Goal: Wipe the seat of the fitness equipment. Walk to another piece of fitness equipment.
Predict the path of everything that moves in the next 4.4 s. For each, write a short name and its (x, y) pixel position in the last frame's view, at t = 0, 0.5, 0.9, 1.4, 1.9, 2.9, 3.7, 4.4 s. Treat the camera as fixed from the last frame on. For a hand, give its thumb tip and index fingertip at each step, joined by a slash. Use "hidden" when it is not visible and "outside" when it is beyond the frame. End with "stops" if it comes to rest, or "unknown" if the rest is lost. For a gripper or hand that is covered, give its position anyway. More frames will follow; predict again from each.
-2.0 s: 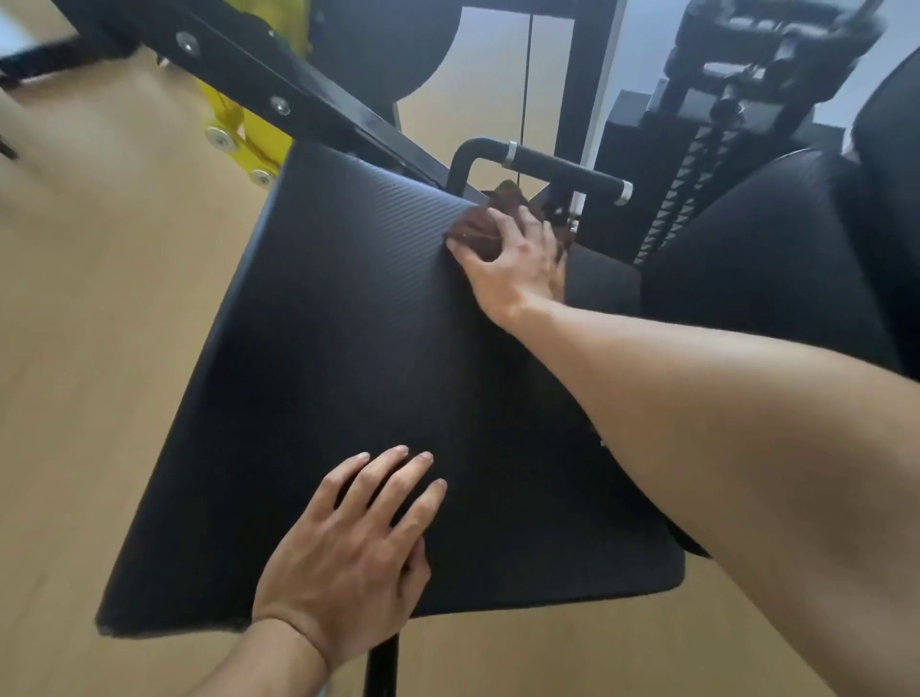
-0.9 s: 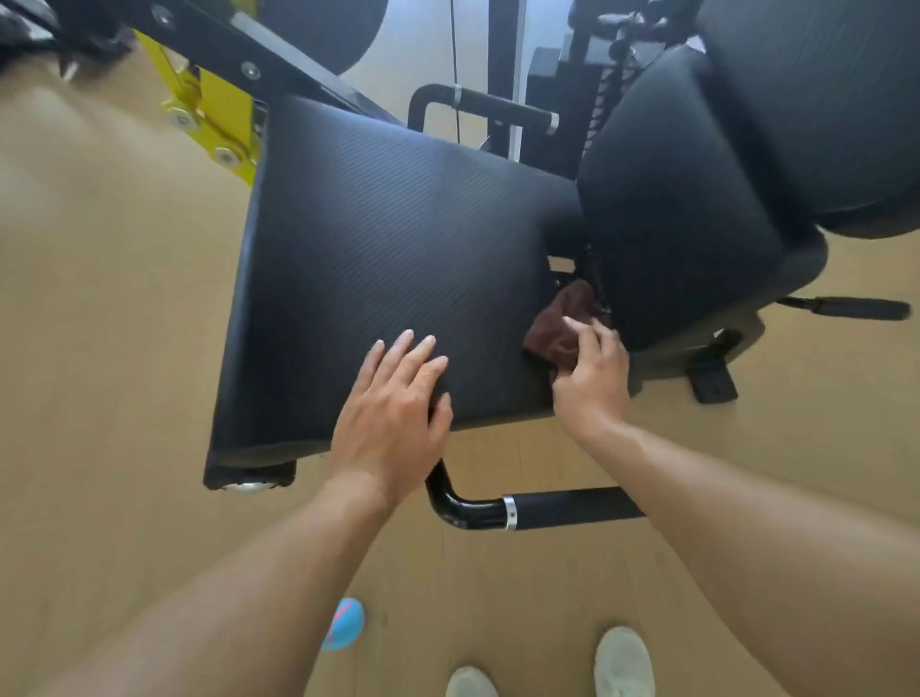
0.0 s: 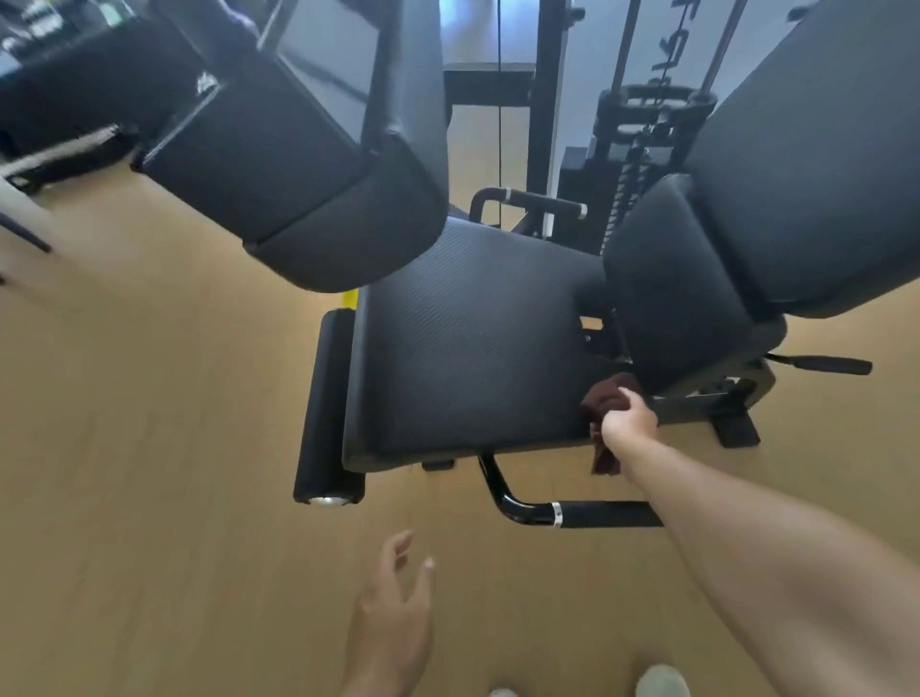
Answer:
brown towel: (607, 411) (364, 585) outside hidden hidden hidden hidden hidden
left hand: (428, 557)/(417, 532) outside outside/(804, 665) unknown
right hand: (609, 405)/(611, 393) (398, 522)/(345, 525) outside unknown

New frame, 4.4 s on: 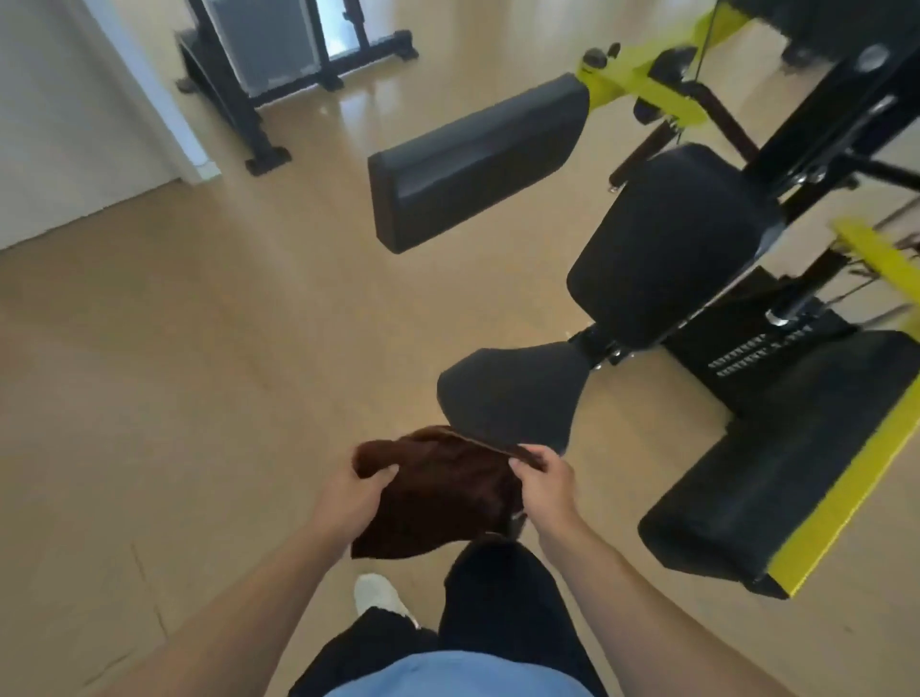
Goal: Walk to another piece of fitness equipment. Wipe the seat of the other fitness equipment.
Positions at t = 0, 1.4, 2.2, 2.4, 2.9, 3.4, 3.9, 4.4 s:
brown towel: (438, 492) (487, 402) (486, 391) (502, 390) (477, 397) (502, 381) (519, 398) (512, 387)
left hand: (395, 462)/(390, 452) (443, 380)/(465, 377) (476, 369)/(483, 345) (513, 350)/(516, 330) (454, 388)/(471, 376) (496, 351)/(494, 322) (493, 363)/(503, 352) (488, 372)/(499, 354)
right hand: (516, 458)/(511, 452) (477, 415)/(499, 411) (487, 376)/(507, 362) (519, 356)/(538, 346) (469, 404)/(478, 382) (517, 345)/(526, 331) (524, 405)/(544, 383) (514, 374)/(526, 353)

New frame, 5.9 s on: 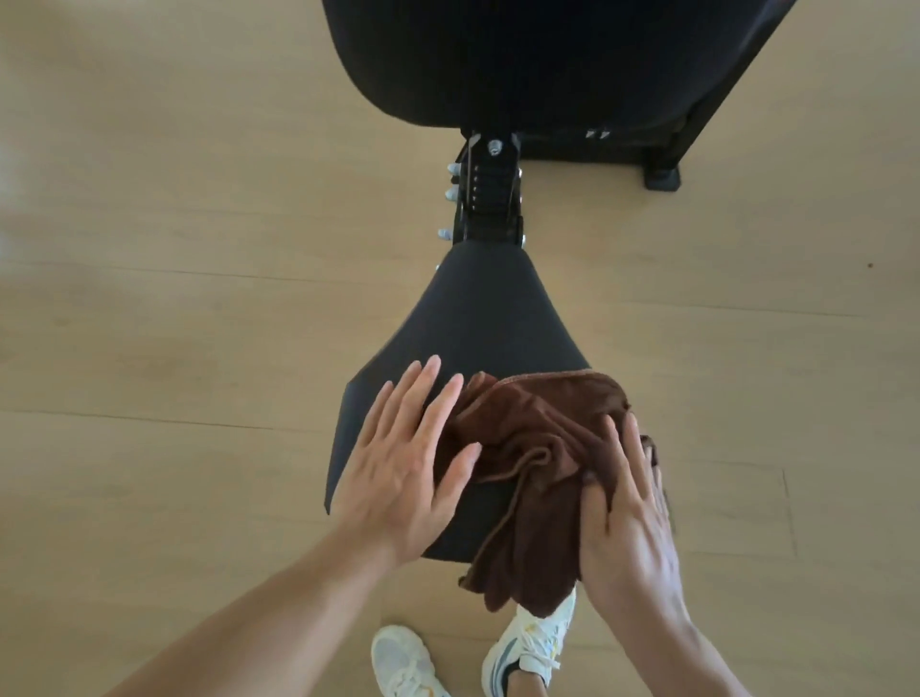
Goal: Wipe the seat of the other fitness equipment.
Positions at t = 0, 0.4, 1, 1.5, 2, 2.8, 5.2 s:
brown towel: (546, 467) (517, 387) (433, 321) (434, 439) (517, 451) (452, 294) (447, 476)
left hand: (472, 438)/(457, 372) (471, 448)/(455, 388) (445, 435)/(418, 378) (209, 479)/(197, 452) (374, 375)/(343, 350) (314, 389)/(296, 377) unknown
right hand: (598, 477)/(606, 410) (548, 324)/(556, 331) (415, 272)/(421, 259) (306, 506)/(293, 480) (565, 446)/(565, 397) (450, 235)/(458, 244) (493, 537)/(450, 477)

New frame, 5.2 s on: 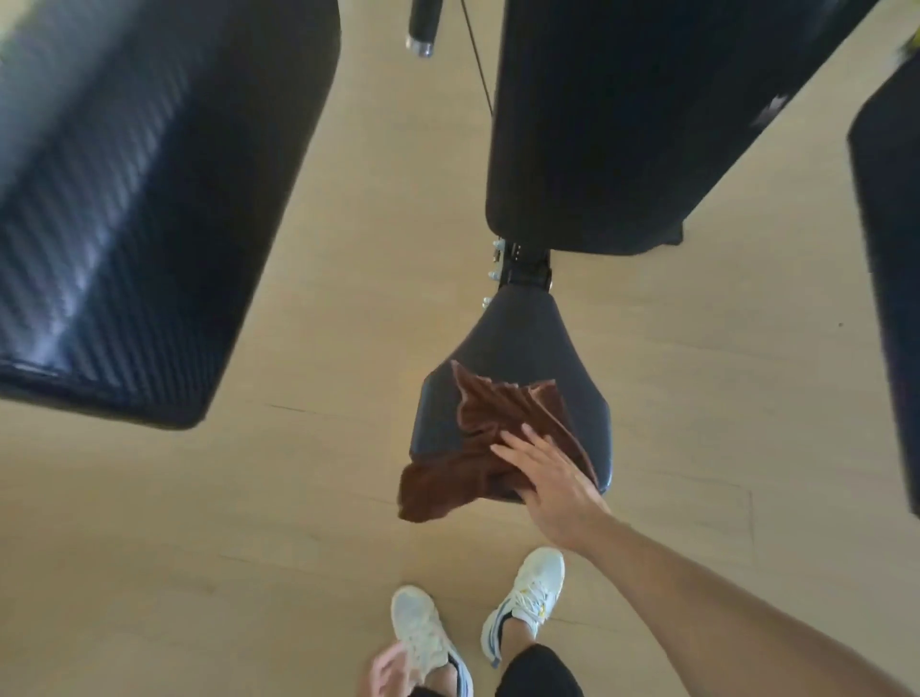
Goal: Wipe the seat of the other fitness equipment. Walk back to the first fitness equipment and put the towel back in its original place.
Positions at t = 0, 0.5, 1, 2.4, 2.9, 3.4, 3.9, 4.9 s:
brown towel: (492, 443) (549, 633) outside outside outside outside outside outside
right hand: (519, 484)/(494, 443) (581, 630)/(574, 565) outside/(855, 685) outside outside unknown

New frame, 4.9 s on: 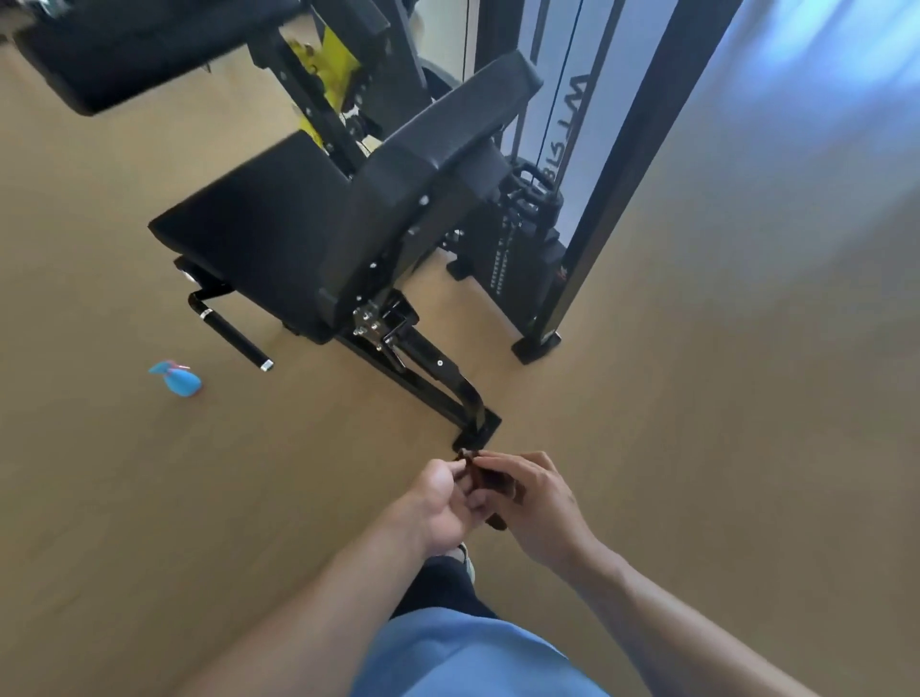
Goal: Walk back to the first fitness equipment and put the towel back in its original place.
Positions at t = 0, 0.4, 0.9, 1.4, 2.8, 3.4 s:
brown towel: (489, 486) (497, 344) (556, 308) (537, 281) (532, 285) (511, 334)
left hand: (460, 468)/(492, 468) (477, 359)/(514, 352) (526, 336)/(524, 343) (516, 302)/(527, 310) (547, 322)/(544, 295) (498, 369)/(490, 377)
right hand: (477, 490)/(473, 460) (516, 351)/(500, 344) (553, 217)/(548, 231) (557, 239)/(552, 246) (536, 262)/(529, 252) (541, 276)/(534, 278)

